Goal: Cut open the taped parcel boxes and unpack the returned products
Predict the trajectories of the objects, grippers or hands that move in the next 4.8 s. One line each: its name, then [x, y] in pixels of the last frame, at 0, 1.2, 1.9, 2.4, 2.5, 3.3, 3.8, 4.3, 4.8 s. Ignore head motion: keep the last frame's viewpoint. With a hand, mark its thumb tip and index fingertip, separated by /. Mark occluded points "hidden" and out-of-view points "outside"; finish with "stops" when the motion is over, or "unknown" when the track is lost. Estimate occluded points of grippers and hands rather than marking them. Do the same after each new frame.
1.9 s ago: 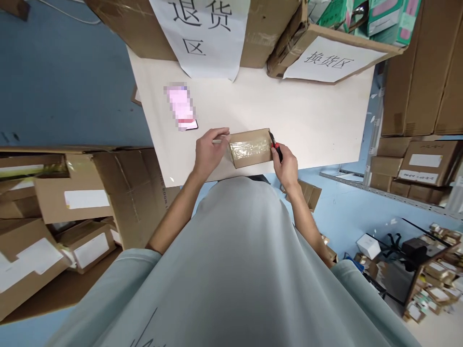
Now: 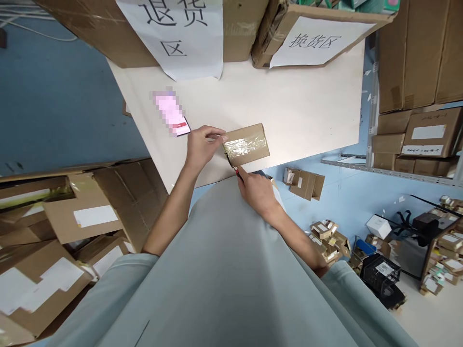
small taped cardboard parcel: [246, 145] [245, 139] [247, 144] [238, 148] [235, 150] [256, 145] stops
red and black utility knife: [237, 172] [271, 147] [272, 155] [284, 148] [280, 145] [286, 139] [265, 146] [254, 146] [259, 144]
left hand: [226, 137]/[224, 133] [264, 142]/[265, 139] [262, 144]/[265, 141] [251, 152]/[253, 147] [241, 155]/[243, 148] [239, 155]/[227, 143] [240, 153]/[238, 143] stops
right hand: [240, 178]/[237, 169] [271, 147]/[269, 137] [276, 164]/[275, 154] [282, 152]/[279, 147] [277, 144]/[273, 144] [284, 134]/[282, 143] [267, 147]/[262, 142] [257, 147]/[251, 144] [265, 145]/[252, 142]

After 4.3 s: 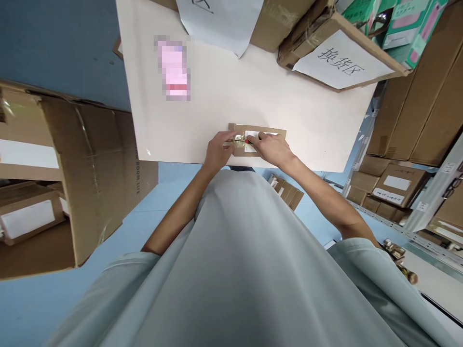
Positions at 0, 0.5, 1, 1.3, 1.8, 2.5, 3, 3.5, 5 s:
small taped cardboard parcel: [256, 142] [257, 141] [260, 141] [262, 143] [263, 144] [260, 143] [260, 143] [260, 143] [243, 140]
red and black utility knife: [252, 142] [257, 141] [283, 144] [292, 147] [298, 151] [292, 149] [294, 149] [292, 148] [272, 145]
left hand: [237, 142]/[238, 132] [236, 142]/[237, 132] [236, 144]/[239, 132] [239, 144]/[241, 133] [243, 143]/[240, 134] [241, 143]/[238, 133] [243, 141]/[238, 133] [245, 141]/[238, 133] [218, 137]/[223, 126]
right hand: [255, 143]/[249, 139] [263, 145]/[251, 137] [287, 148]/[277, 143] [300, 153]/[289, 146] [303, 153]/[294, 149] [296, 150]/[287, 148] [303, 149]/[291, 147] [297, 151]/[289, 147] [264, 147]/[265, 146]

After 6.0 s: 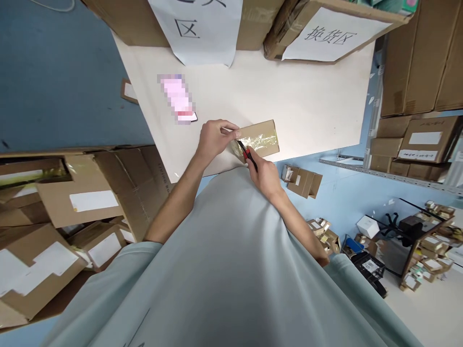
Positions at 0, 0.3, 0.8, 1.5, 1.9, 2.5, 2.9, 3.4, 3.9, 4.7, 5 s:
small taped cardboard parcel: [257, 141] [256, 141] [257, 144] [260, 141] [257, 137] [256, 139] [256, 142] [258, 147] [255, 143] [242, 145] [246, 140]
red and black utility knife: [249, 156] [241, 155] [254, 169] [319, 144] [327, 136] [314, 138] [312, 152] [315, 176] [321, 147] [327, 126] [327, 126]
left hand: [240, 134]/[239, 131] [238, 134]/[239, 131] [238, 137]/[240, 134] [249, 135]/[253, 129] [275, 143]/[276, 139] [273, 143]/[277, 140] [271, 146]/[276, 142] [273, 151]/[276, 149] [267, 147]/[270, 135] [229, 156]/[229, 140] [227, 152]/[224, 139]
right hand: [249, 160]/[248, 147] [247, 160]/[247, 149] [255, 181]/[250, 165] [284, 152]/[280, 142] [283, 149]/[277, 140] [280, 149]/[277, 138] [282, 158]/[279, 152] [285, 173]/[282, 167] [299, 148]/[299, 139] [267, 135]/[265, 134] [264, 134]/[259, 134]

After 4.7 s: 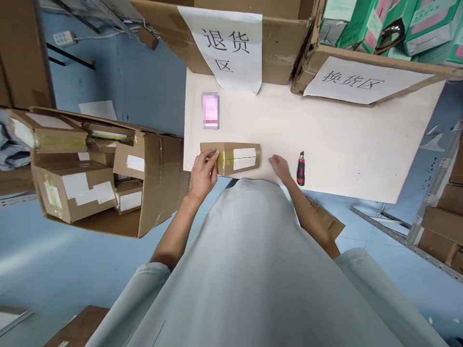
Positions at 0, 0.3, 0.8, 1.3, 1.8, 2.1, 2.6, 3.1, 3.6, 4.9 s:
small taped cardboard parcel: [231, 158] [242, 156] [265, 152] [264, 158] [265, 159] [264, 159] [262, 157] [265, 153] stops
left hand: [215, 163]/[221, 151] [215, 160]/[220, 149] [242, 148]/[241, 150] [248, 153]/[240, 146] [247, 153]/[240, 144] unknown
right hand: [271, 158]/[272, 156] [264, 155]/[261, 155] [287, 157]/[286, 160] [282, 162]/[284, 171] [283, 163]/[282, 168] [280, 163]/[283, 167] [284, 151]/[283, 147] [289, 139]/[292, 133] [283, 160]/[298, 139] [277, 173]/[280, 142]

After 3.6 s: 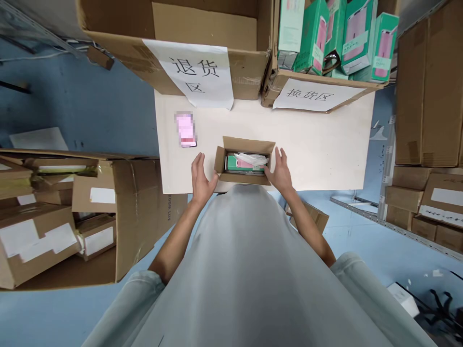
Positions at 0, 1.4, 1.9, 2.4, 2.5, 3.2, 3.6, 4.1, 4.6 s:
small taped cardboard parcel: [245, 163] [244, 164] [246, 165] [248, 170] [248, 170] [246, 175] stops
green and pink product box: [245, 164] [245, 164] [253, 168] [254, 172] [255, 174] [260, 203] [264, 173] [248, 167] [239, 151]
left hand: [216, 172]/[206, 153] [239, 165]/[240, 161] [237, 163]/[240, 162] [235, 173]/[240, 166] [237, 173]/[241, 167] [240, 164]/[246, 155] [235, 144]/[236, 139] [242, 149]/[243, 136] [242, 142]/[230, 123]
right hand: [266, 167]/[275, 147] [262, 181]/[260, 152] [264, 182]/[262, 164] [260, 178]/[264, 163] [260, 178]/[264, 164] [252, 175]/[255, 153] [262, 168]/[255, 162] [265, 163]/[253, 160] [260, 163]/[268, 145]

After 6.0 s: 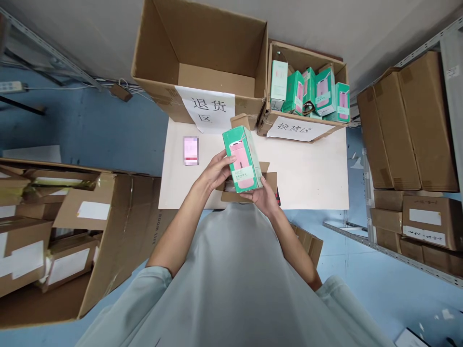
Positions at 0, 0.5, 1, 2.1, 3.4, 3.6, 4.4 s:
green and pink product box: [242, 160] [241, 155] [248, 154] [247, 154] [256, 168] [265, 165] [314, 80]
left hand: [239, 158]/[240, 150] [243, 156]/[228, 141] [234, 151]/[233, 144] [239, 147]/[224, 137] [250, 132]/[246, 139] [265, 127]/[259, 133] [303, 109]/[307, 97]
right hand: [260, 175]/[247, 172] [239, 185]/[250, 170] [259, 175]/[258, 171] [248, 174]/[256, 164] [271, 186]/[263, 177] [278, 183]/[271, 175] [321, 97]/[316, 95]

